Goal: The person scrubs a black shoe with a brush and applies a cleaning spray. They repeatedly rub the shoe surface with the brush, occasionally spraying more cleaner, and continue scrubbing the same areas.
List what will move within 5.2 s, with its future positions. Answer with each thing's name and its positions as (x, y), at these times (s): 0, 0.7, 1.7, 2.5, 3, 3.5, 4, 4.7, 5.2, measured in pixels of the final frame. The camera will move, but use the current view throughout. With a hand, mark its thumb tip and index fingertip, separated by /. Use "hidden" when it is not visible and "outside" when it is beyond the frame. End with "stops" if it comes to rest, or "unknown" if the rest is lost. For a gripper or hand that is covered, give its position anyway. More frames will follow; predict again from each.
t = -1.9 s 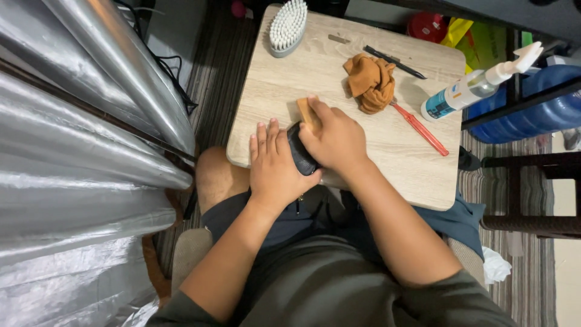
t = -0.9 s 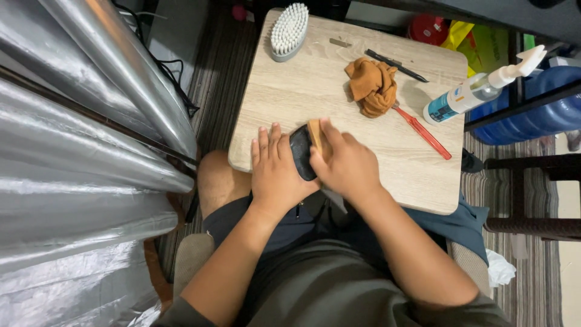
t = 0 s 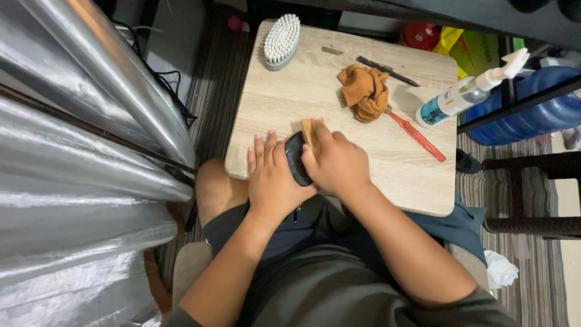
wooden scrub brush: (310, 136) (310, 121) (307, 126) (308, 124) (315, 164) (309, 125) (316, 162) (317, 146) (315, 146)
right hand: (305, 150)/(316, 123) (302, 129)/(314, 109) (300, 136)/(310, 113) (302, 131)/(312, 110) (311, 177)/(321, 146) (302, 135)/(312, 113) (312, 175)/(324, 144) (312, 159)/(325, 132) (311, 160)/(323, 134)

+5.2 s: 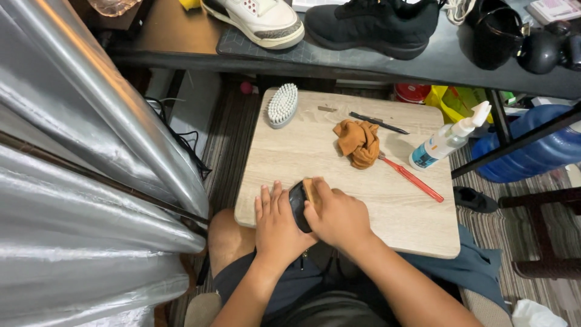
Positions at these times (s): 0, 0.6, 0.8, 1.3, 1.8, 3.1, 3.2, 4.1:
wooden scrub brush: (310, 193) (313, 198) (314, 205) (319, 183) (321, 195) (320, 211) (319, 215) (337, 226)
right hand: (307, 206)/(317, 182) (309, 210)/(319, 183) (310, 218)/(321, 190) (314, 192)/(323, 170) (319, 204)/(327, 181) (318, 222)/(325, 195) (317, 227)/(326, 199) (340, 229)/(340, 200)

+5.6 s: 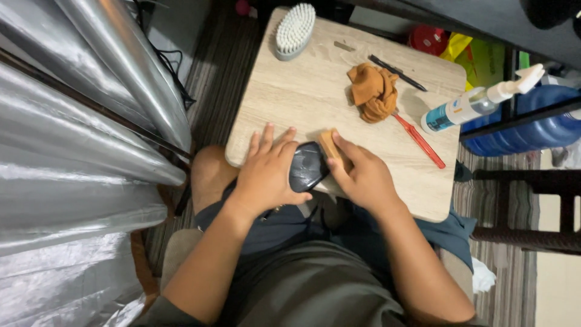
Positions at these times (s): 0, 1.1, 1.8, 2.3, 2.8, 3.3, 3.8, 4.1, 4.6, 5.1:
black shoe: (300, 169) (274, 151) (276, 151) (274, 150) (299, 147) (303, 146) (308, 147) stops
wooden scrub brush: (332, 151) (340, 183) (345, 187) (318, 146) (366, 193) (345, 148) (368, 196) (347, 146) (367, 188) (355, 164)
left hand: (308, 203)/(297, 146) (309, 158)/(309, 137) (305, 154)/(308, 138) (306, 153)/(306, 138) (328, 151)/(332, 135) (331, 153)/(335, 136) stops
right hand: (329, 161)/(331, 134) (333, 194)/(343, 167) (342, 202)/(350, 175) (313, 157)/(322, 131) (361, 208)/(373, 176) (342, 160)/(352, 135) (359, 209)/(371, 182) (342, 158)/(353, 134) (361, 202)/(372, 177) (350, 181)/(363, 156)

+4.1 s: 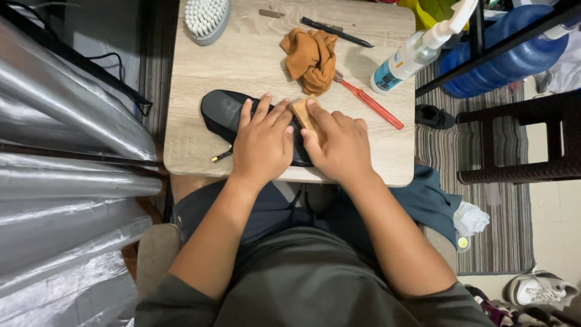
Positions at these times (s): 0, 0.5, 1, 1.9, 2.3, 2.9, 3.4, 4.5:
black shoe: (261, 127) (263, 128) (264, 127) (260, 126) (262, 126) (262, 125) (261, 125) (263, 141)
wooden scrub brush: (305, 119) (336, 159) (318, 137) (311, 132) (321, 142) (311, 146) (313, 143) (326, 125)
left hand: (291, 128)/(293, 110) (291, 127)/(294, 110) (291, 127)/(295, 109) (289, 125)/(292, 109) (290, 126)/(293, 108) (289, 124)/(293, 108) (290, 126)/(294, 107) (299, 176)/(284, 120)
right hand: (303, 133)/(309, 105) (332, 176)/(339, 146) (317, 155)/(325, 126) (309, 151)/(316, 122) (320, 157)/(327, 127) (309, 166)/(312, 135) (312, 163)/(315, 133) (325, 140)/(330, 117)

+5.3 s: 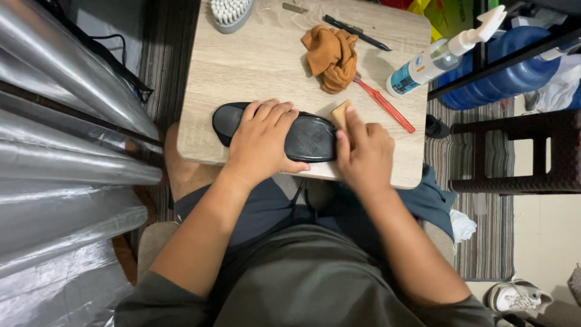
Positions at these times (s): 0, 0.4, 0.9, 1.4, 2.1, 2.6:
wooden scrub brush: (342, 119) (323, 131) (303, 150) (341, 112) (333, 109) (323, 116)
right hand: (341, 133)/(348, 111) (322, 148)/(326, 125) (297, 166)/(300, 143) (337, 125)/(346, 101) (329, 122)/(337, 98) (321, 132)/(326, 107)

